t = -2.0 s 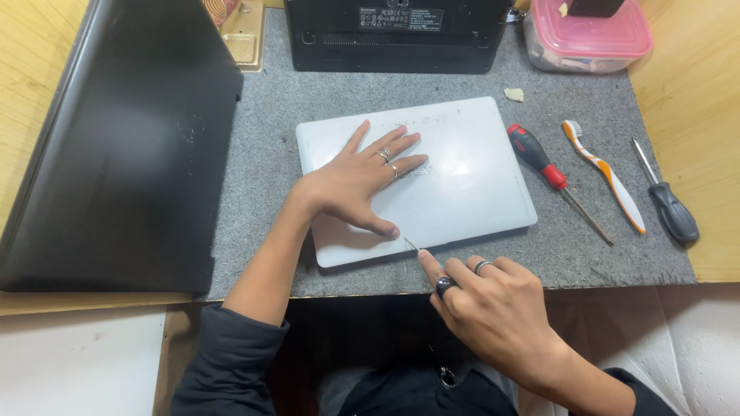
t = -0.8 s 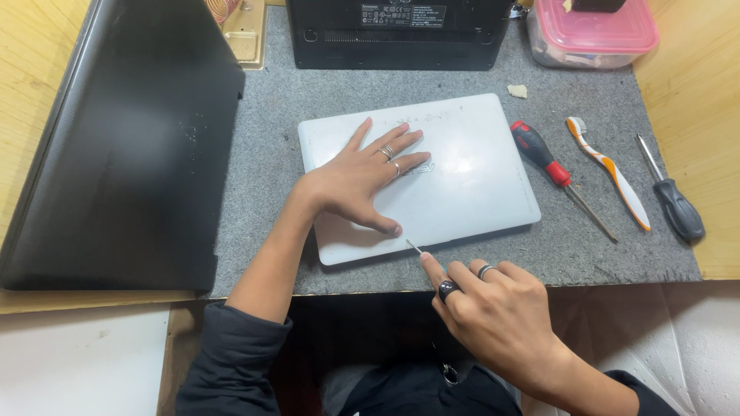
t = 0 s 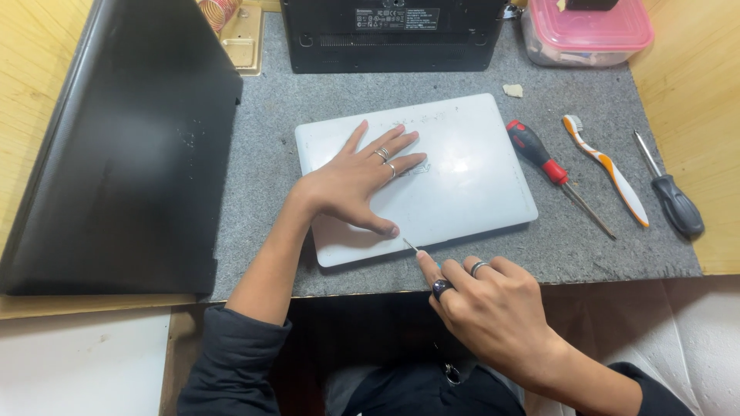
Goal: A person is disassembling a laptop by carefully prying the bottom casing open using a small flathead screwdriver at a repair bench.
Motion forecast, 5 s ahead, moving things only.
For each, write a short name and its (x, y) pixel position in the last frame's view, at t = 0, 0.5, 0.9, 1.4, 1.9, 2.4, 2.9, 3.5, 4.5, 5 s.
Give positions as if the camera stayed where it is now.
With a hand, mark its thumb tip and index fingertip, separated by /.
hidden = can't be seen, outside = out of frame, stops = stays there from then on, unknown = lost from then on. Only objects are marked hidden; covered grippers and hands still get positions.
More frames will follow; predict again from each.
small teal-handled flathead screwdriver: (431, 263) (431, 265) (395, 293) (364, 275) (364, 274) (363, 276) (363, 277) (360, 275) stops
left hand: (398, 238)/(424, 156) (397, 237)/(423, 155) (393, 215)/(422, 160) (363, 137)/(377, 124) (368, 142)/(381, 129) stops
right hand: (432, 283)/(422, 255) (433, 284)/(422, 256) (403, 308)/(385, 280) (371, 288)/(353, 269) (367, 293)/(351, 268) (368, 293)/(350, 268) (367, 294)/(351, 271) (365, 289)/(350, 269) (368, 288)/(349, 271) (374, 283)/(344, 269)

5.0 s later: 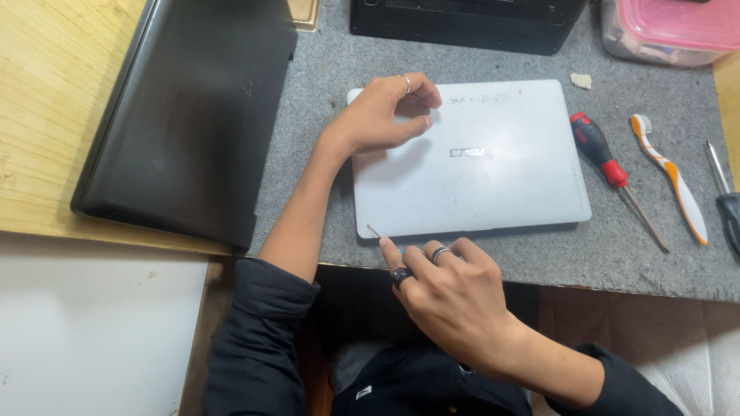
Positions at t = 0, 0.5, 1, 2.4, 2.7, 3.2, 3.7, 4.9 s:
small teal-handled flathead screwdriver: (395, 251) (397, 248) (395, 247) (398, 240) (394, 237) (386, 227) (391, 214) (391, 210)
right hand: (412, 260)/(383, 242) (404, 259)/(386, 240) (402, 263)/(386, 238) (399, 259)/(386, 231) (398, 252)/(382, 229) (388, 247)/(376, 218) (401, 234)/(379, 205) (399, 223)/(380, 201)

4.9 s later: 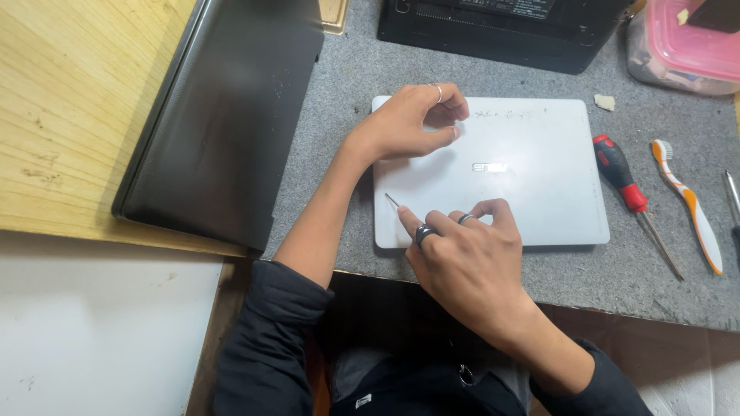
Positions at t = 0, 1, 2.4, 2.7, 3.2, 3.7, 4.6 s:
small teal-handled flathead screwdriver: (412, 221) (413, 219) (411, 215) (417, 202) stops
left hand: (455, 130)/(462, 121) (455, 132)/(465, 117) (457, 134)/(466, 118) (457, 131)/(466, 115) (451, 70)/(465, 86) (441, 58)/(463, 80) (441, 64)/(460, 83)
right hand: (419, 234)/(402, 211) (413, 240)/(420, 232) (414, 235)/(411, 219) (418, 218)/(422, 214) (418, 210)/(422, 215) (421, 213)/(423, 209) (421, 214)/(428, 218)

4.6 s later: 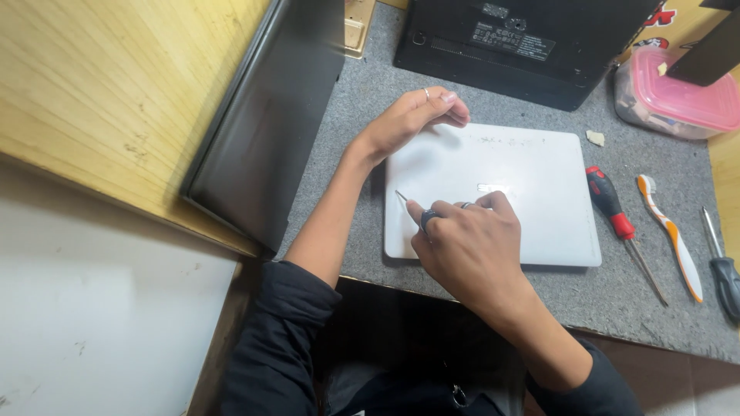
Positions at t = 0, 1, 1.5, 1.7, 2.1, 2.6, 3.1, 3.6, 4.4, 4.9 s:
small teal-handled flathead screwdriver: (422, 215) (420, 200) (421, 188) (420, 185) (422, 170) (422, 164) (421, 162) (421, 160) (421, 159) (423, 154)
left hand: (455, 94)/(469, 112) (457, 94)/(471, 114) (385, 57)/(404, 72) (386, 57)/(405, 73) (398, 59)/(419, 80) stops
right hand: (429, 229)/(434, 234) (428, 214)/(439, 227) (415, 183)/(444, 212) (415, 180)/(442, 209) (416, 162)/(443, 191) (416, 154)/(444, 188) (414, 153)/(441, 182) (430, 166)/(425, 161) (431, 166)/(429, 165) (429, 161)/(425, 155)

